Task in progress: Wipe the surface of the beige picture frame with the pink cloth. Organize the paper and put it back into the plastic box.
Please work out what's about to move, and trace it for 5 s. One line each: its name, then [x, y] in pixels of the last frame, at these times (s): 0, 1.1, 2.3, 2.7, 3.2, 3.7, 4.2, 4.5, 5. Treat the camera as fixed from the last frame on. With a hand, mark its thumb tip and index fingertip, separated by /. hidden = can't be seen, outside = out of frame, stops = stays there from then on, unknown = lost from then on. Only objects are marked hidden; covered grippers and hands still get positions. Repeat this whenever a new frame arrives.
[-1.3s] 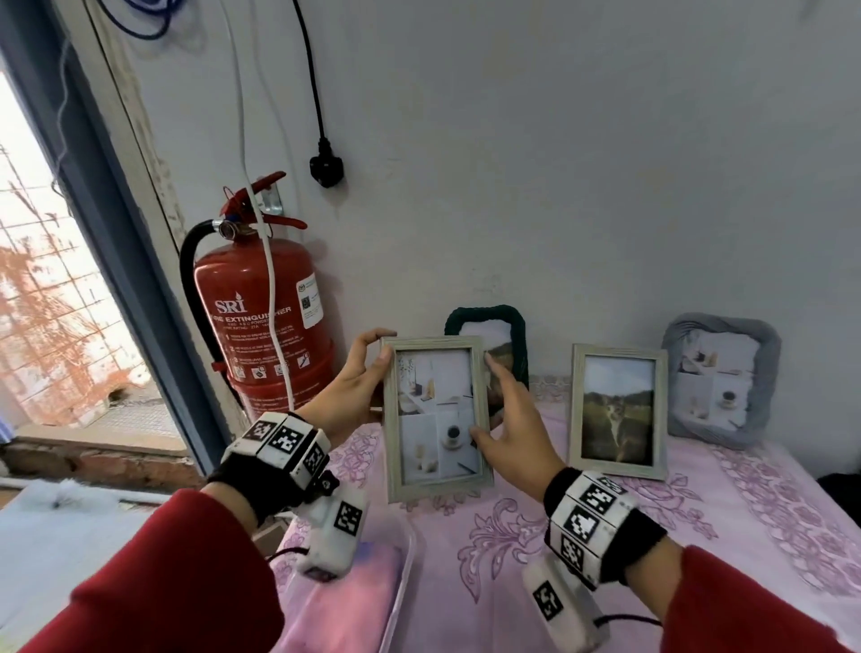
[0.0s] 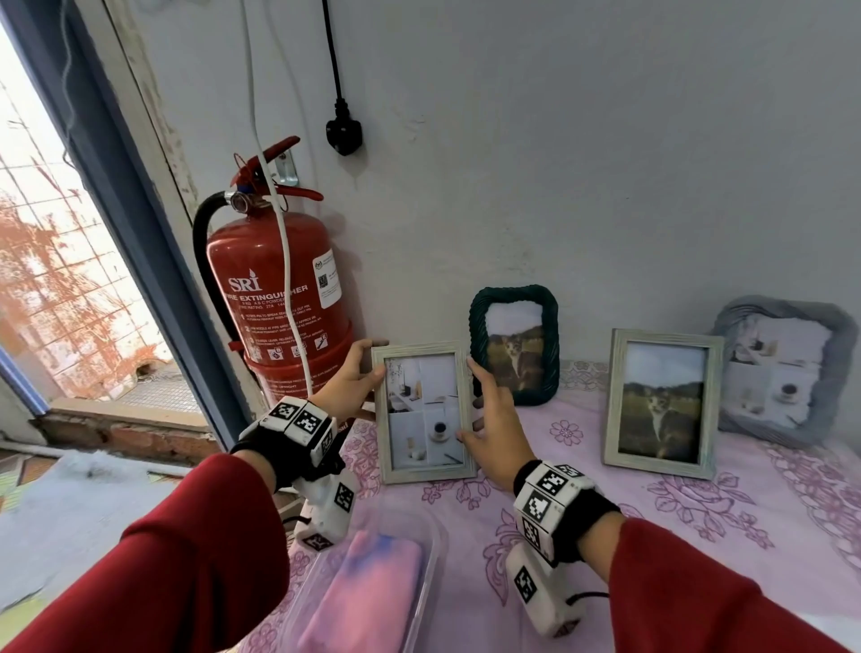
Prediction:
stack of white paper sheets: hidden hidden outside outside outside outside [767, 646] [839, 619] outside
left hand: [384, 365]/[386, 345] [507, 483]/[521, 445] outside outside/[780, 636] outside/[784, 627] outside/[767, 609] [696, 623]/[675, 510] [754, 597]/[715, 477] outside
right hand: [460, 432]/[469, 356] [589, 472]/[573, 436] outside outside outside outside outside outside outside

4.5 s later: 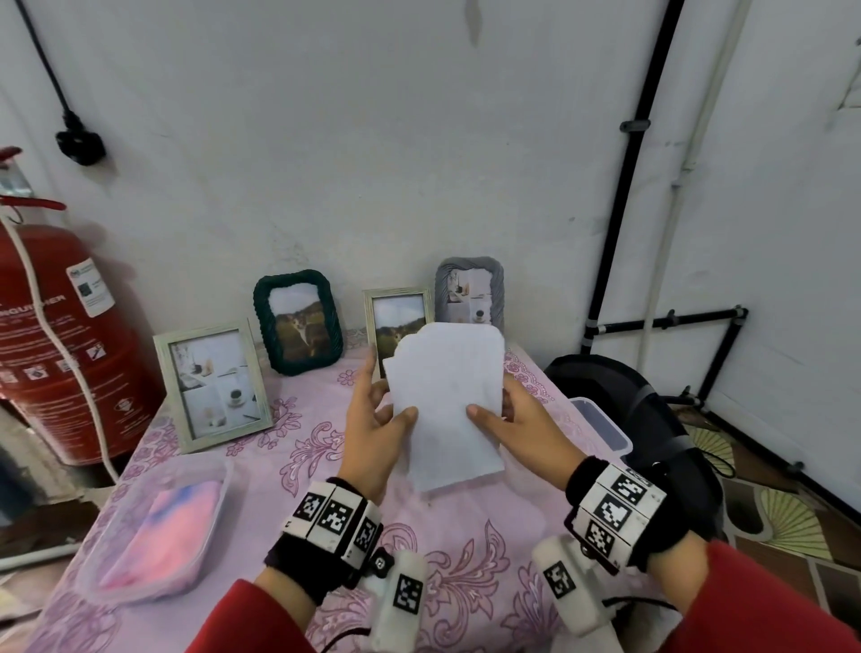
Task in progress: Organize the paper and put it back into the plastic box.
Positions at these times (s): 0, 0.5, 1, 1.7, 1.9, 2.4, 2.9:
stack of white paper sheets: [447, 404] [537, 363] [546, 414] [538, 421] stops
left hand: [413, 410]/[386, 351] [511, 405]/[489, 330] [520, 433]/[508, 374] [513, 440]/[512, 387] [513, 444]/[501, 387] [512, 448]/[495, 390] [523, 451]/[493, 388]
right hand: [473, 403]/[478, 371] [562, 370]/[568, 346] [572, 409]/[571, 384] [575, 419]/[570, 391] [570, 421]/[564, 392] [572, 418]/[565, 391] [570, 429]/[564, 391]

